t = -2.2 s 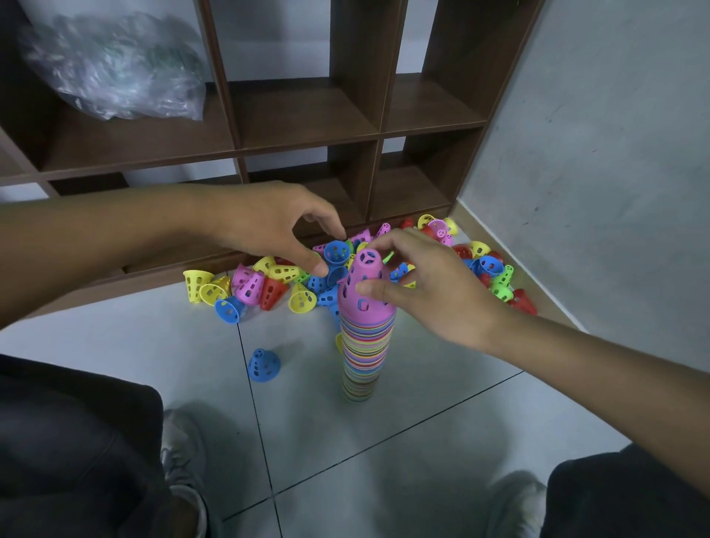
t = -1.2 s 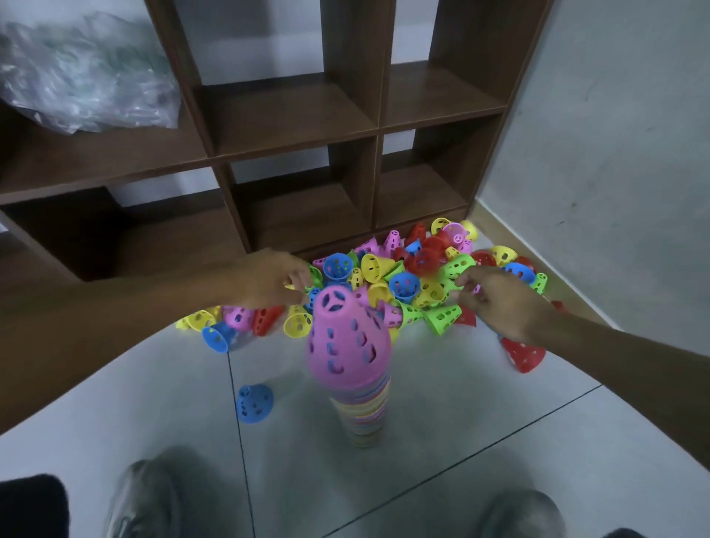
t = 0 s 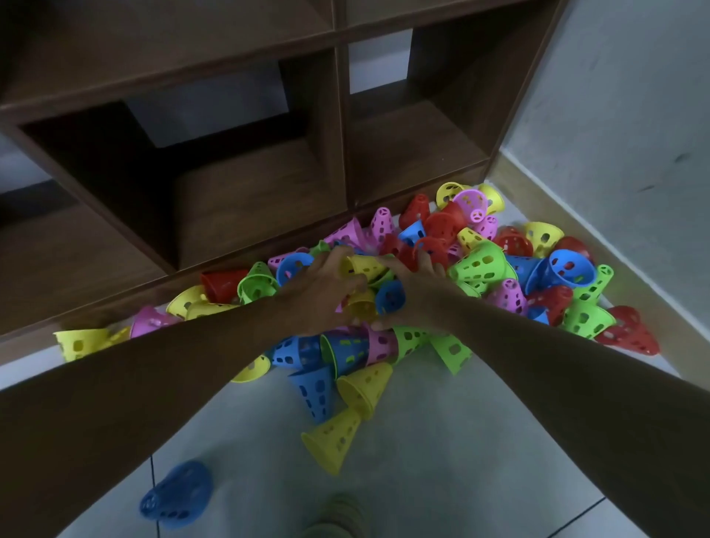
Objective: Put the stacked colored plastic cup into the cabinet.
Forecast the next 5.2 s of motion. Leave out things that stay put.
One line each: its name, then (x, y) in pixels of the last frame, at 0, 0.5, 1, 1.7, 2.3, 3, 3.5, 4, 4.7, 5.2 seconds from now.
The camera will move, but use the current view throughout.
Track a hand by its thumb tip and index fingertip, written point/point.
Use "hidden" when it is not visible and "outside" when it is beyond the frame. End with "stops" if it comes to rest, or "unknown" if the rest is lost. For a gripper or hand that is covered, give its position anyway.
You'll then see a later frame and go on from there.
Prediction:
solid yellow plastic cup: (359, 305) (364, 310) (353, 295) (224, 228) hidden hidden hidden hidden hidden hidden
green perforated cup: (389, 277) (391, 274) (420, 279) (404, 220) hidden hidden hidden hidden hidden hidden
blue perforated cup: (389, 296) (400, 302) (442, 296) (467, 237) hidden hidden hidden hidden hidden hidden
yellow perforated cup: (449, 299) (459, 299) (502, 307) hidden hidden hidden hidden hidden hidden hidden
left hand: (355, 322)/(361, 289) (353, 298)/(350, 289) (346, 280)/(337, 276) (220, 188)/(166, 176) unknown
right hand: (372, 329)/(380, 254) (390, 327)/(393, 277) (429, 312)/(439, 277) (403, 261)/(446, 223) unknown

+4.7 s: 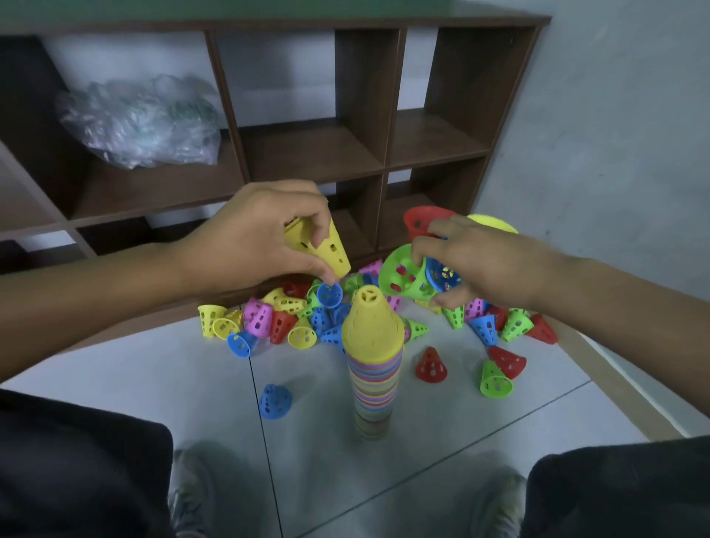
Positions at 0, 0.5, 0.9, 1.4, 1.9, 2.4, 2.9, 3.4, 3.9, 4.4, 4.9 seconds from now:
yellow perforated cup: (322, 246) (358, 219) (403, 267) (379, 268) (372, 314) (368, 321) stops
green perforated cup: (404, 274) (410, 243) (418, 233) (444, 262) (433, 259) (407, 197) (377, 168) (344, 164) (373, 203) (382, 205) (392, 212)
blue perforated cup: (443, 273) (449, 234) (464, 242) (488, 255) (483, 258) (444, 231) (413, 218) (437, 185) (445, 162) (449, 159) (408, 167)
yellow perforated cup: (493, 226) hidden hidden hidden (493, 295) (451, 265) (418, 254) (434, 227) (437, 209) (438, 211) (419, 221)
red perforated cup: (428, 221) (430, 189) (442, 201) (465, 218) (460, 218) (453, 177) (425, 172) (428, 155) (436, 130) (439, 128) (385, 138)
left hand: (342, 282)/(317, 248) (338, 207)/(349, 181) (377, 262)/(393, 236) (369, 307)/(390, 248) (371, 344)/(391, 291) (404, 204)/(386, 178) (383, 183)/(371, 122) (349, 183)/(342, 149) (375, 213)/(379, 190) (380, 216)/(386, 199) (422, 240)/(415, 206)
right hand: (431, 304)/(414, 260) (428, 268)/(421, 225) (441, 278)/(437, 240) (464, 289)/(461, 250) (454, 274)/(455, 246) (430, 222)/(430, 204) (400, 204)/(402, 155) (442, 140)/(447, 118) (472, 104)/(467, 102) (479, 96)/(467, 115) (433, 114)/(419, 139)

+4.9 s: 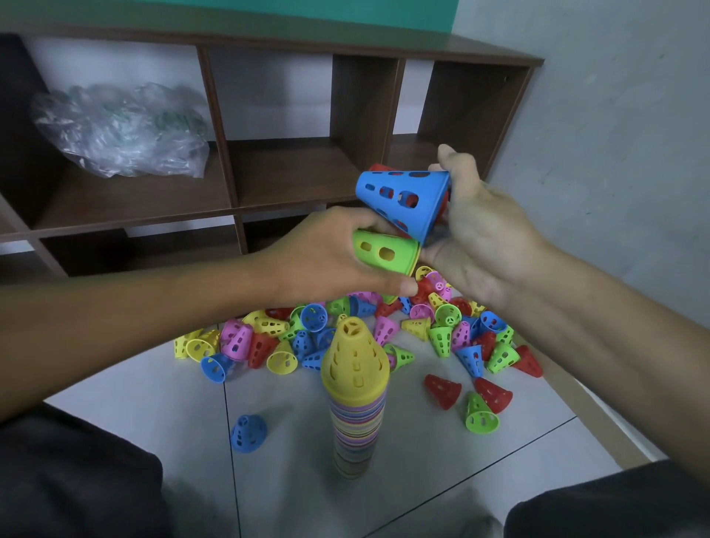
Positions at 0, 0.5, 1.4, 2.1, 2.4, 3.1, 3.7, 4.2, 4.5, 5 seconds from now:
tall stack of colored plastic cups: (355, 408) (355, 408) (355, 408) (355, 408) (355, 408) (355, 408) (355, 408) (357, 407) (361, 402) (341, 387)
green perforated cup: (387, 252) (340, 215) (379, 228) (334, 264) (348, 314) (361, 354) (354, 381) hidden hidden hidden
blue perforated cup: (405, 201) (433, 205) (409, 235) (358, 284) (362, 342) hidden hidden hidden hidden hidden
yellow perforated cup: (415, 261) (364, 222) hidden hidden hidden hidden hidden hidden hidden hidden
red perforated cup: (383, 170) (418, 173) hidden (419, 249) (440, 244) (432, 229) (363, 325) (358, 339) (359, 342) (326, 316)
left hand: (419, 283)/(411, 243) (376, 229)/(364, 200) (412, 243)/(404, 213) (345, 320)/(376, 244) (339, 367)/(386, 289) (354, 385)/(378, 278) (366, 344)/(380, 288) (386, 379)/(362, 322) (405, 394)/(351, 339) (385, 386)/(346, 330)
right hand: (435, 149)/(418, 173) (458, 153)/(441, 169) (401, 178)/(397, 193) (440, 230)/(420, 216) (469, 230)/(461, 213) (463, 244)/(425, 238) (394, 307)/(375, 311) (412, 389)/(410, 385) (422, 453)/(412, 410) (357, 501)/(355, 430)

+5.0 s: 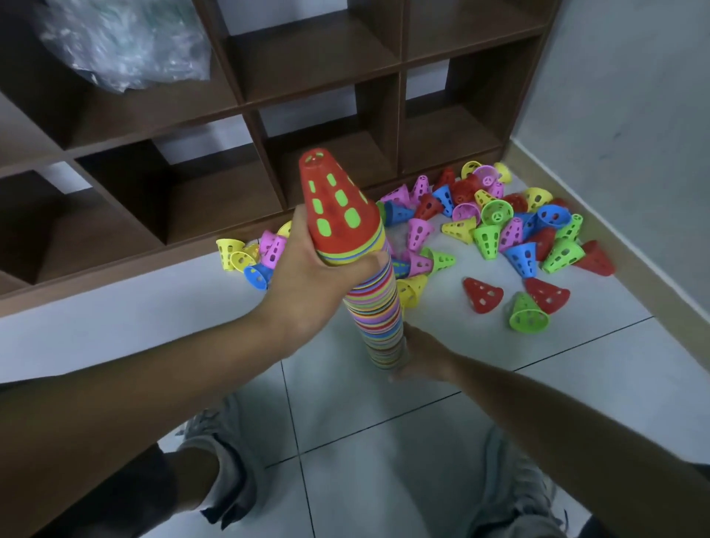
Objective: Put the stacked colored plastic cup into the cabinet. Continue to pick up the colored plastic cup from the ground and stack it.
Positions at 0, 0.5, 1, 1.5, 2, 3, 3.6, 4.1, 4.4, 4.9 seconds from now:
tall stack of colored plastic cups: (366, 283) (361, 271) (331, 264) (271, 187) (152, 181) (126, 191) (122, 186) (114, 181) (97, 176) (94, 171)
red perforated cup: (336, 204) (328, 196) (277, 175) (185, 51) (14, 42) (48, 107) (71, 110) (56, 102) (37, 97) (39, 101)
left hand: (384, 258)/(343, 204) (372, 253)/(334, 204) (323, 225)/(290, 190) (239, 126)/(204, 91) (71, 110)/(46, 78) (73, 149)/(66, 119) (69, 151)/(62, 112) (64, 145)/(43, 124) (44, 139)/(5, 130) (116, 204)/(96, 200)
right hand: (386, 384)/(388, 327) (375, 375)/(386, 333) (367, 370)/(383, 342) (319, 319)/(338, 293) (226, 308)/(252, 274) (188, 294)/(213, 276) (178, 286)/(199, 264) (179, 274)/(197, 252) (167, 266)/(188, 240) (240, 258)/(253, 240)

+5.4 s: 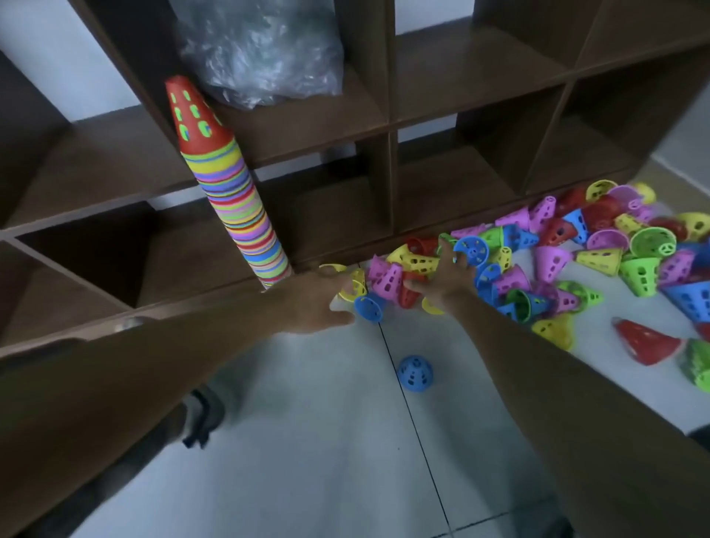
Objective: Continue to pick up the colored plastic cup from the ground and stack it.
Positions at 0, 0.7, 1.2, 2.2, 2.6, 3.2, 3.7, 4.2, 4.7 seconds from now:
pink perforated cup: (386, 281) (386, 281) (391, 282) (388, 278) (385, 265) (341, 188) outside outside (25, 7)
pink perforated cup: hidden hidden hidden hidden (373, 247) (332, 132) outside outside outside
yellow perforated cup: (353, 286) hidden hidden hidden hidden (316, 169) outside (46, 17) (10, 34)
yellow perforated cup: (418, 263) (418, 263) (418, 263) (437, 253) (450, 246) (422, 153) (290, 49) (164, 34) outside
green perforated cup: hidden hidden hidden hidden hidden (406, 173) (242, 62) (96, 16) outside
blue perforated cup: hidden hidden hidden hidden hidden (465, 172) (376, 53) (260, 20) outside
blue perforated cup: hidden hidden hidden (444, 293) (454, 291) (442, 220) (374, 137) (279, 95) (218, 65)
left hand: (352, 317)/(349, 291) (384, 302)/(381, 255) (400, 283)/(392, 271) (394, 272)/(392, 263) (389, 260)/(386, 251) (349, 181)/(353, 163) outside outside outside
right hand: (404, 283)/(443, 239) (425, 270)/(447, 245) (417, 266)/(436, 253) (442, 264)/(460, 258) (455, 261)/(473, 253) (430, 180)/(446, 165) (339, 95)/(345, 55) (225, 69)/(248, 48) (149, 53)/(169, 29)

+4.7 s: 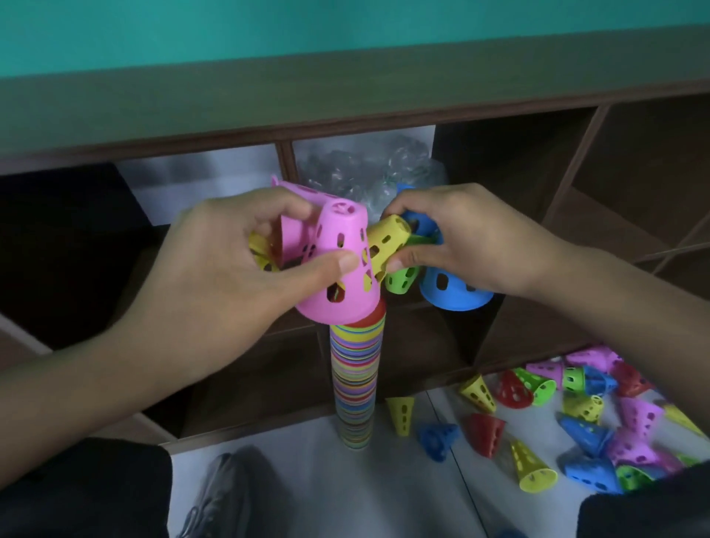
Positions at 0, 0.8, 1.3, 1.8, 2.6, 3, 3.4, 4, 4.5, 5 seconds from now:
pink perforated cup: (339, 266) (319, 259) (358, 270) (347, 294) (347, 294) (347, 294) hidden hidden hidden hidden
pink perforated cup: (300, 216) (268, 217) (316, 213) (317, 219) (282, 192) (298, 205) (307, 204) (351, 225) (354, 264) (340, 283)
yellow perforated cup: (262, 251) (239, 256) (229, 259) hidden hidden hidden hidden (304, 295) (276, 290) (265, 299)
yellow perforated cup: (384, 242) (344, 304) (344, 304) hidden hidden hidden hidden hidden hidden hidden
green perforated cup: (404, 270) (383, 292) (420, 492) stops
blue perforated cup: (415, 216) (396, 247) (412, 270) (413, 252) (356, 232) (359, 246) (353, 285) (338, 302) (338, 302) hidden
blue perforated cup: (455, 286) (446, 307) (451, 315) (447, 302) (440, 315) (434, 334) (431, 339) (434, 298) (445, 308) (396, 248)
left hand: (357, 258)/(333, 229) (334, 248)/(316, 228) (349, 253)/(344, 238) (334, 238)/(339, 230) (345, 243)/(337, 213) (348, 233)/(336, 217) (308, 221)/(309, 201) (344, 227)/(336, 201) (285, 185)/(294, 204) (272, 187)/(293, 218)
right hand: (387, 269)/(386, 232) (373, 303)/(377, 250) (401, 285)/(395, 256) (419, 232)/(396, 218) (368, 267)/(372, 205) (354, 286)/(361, 234) (365, 300)/(369, 256) (382, 228)/(371, 215) (366, 267)/(376, 249) (367, 171)/(376, 166)

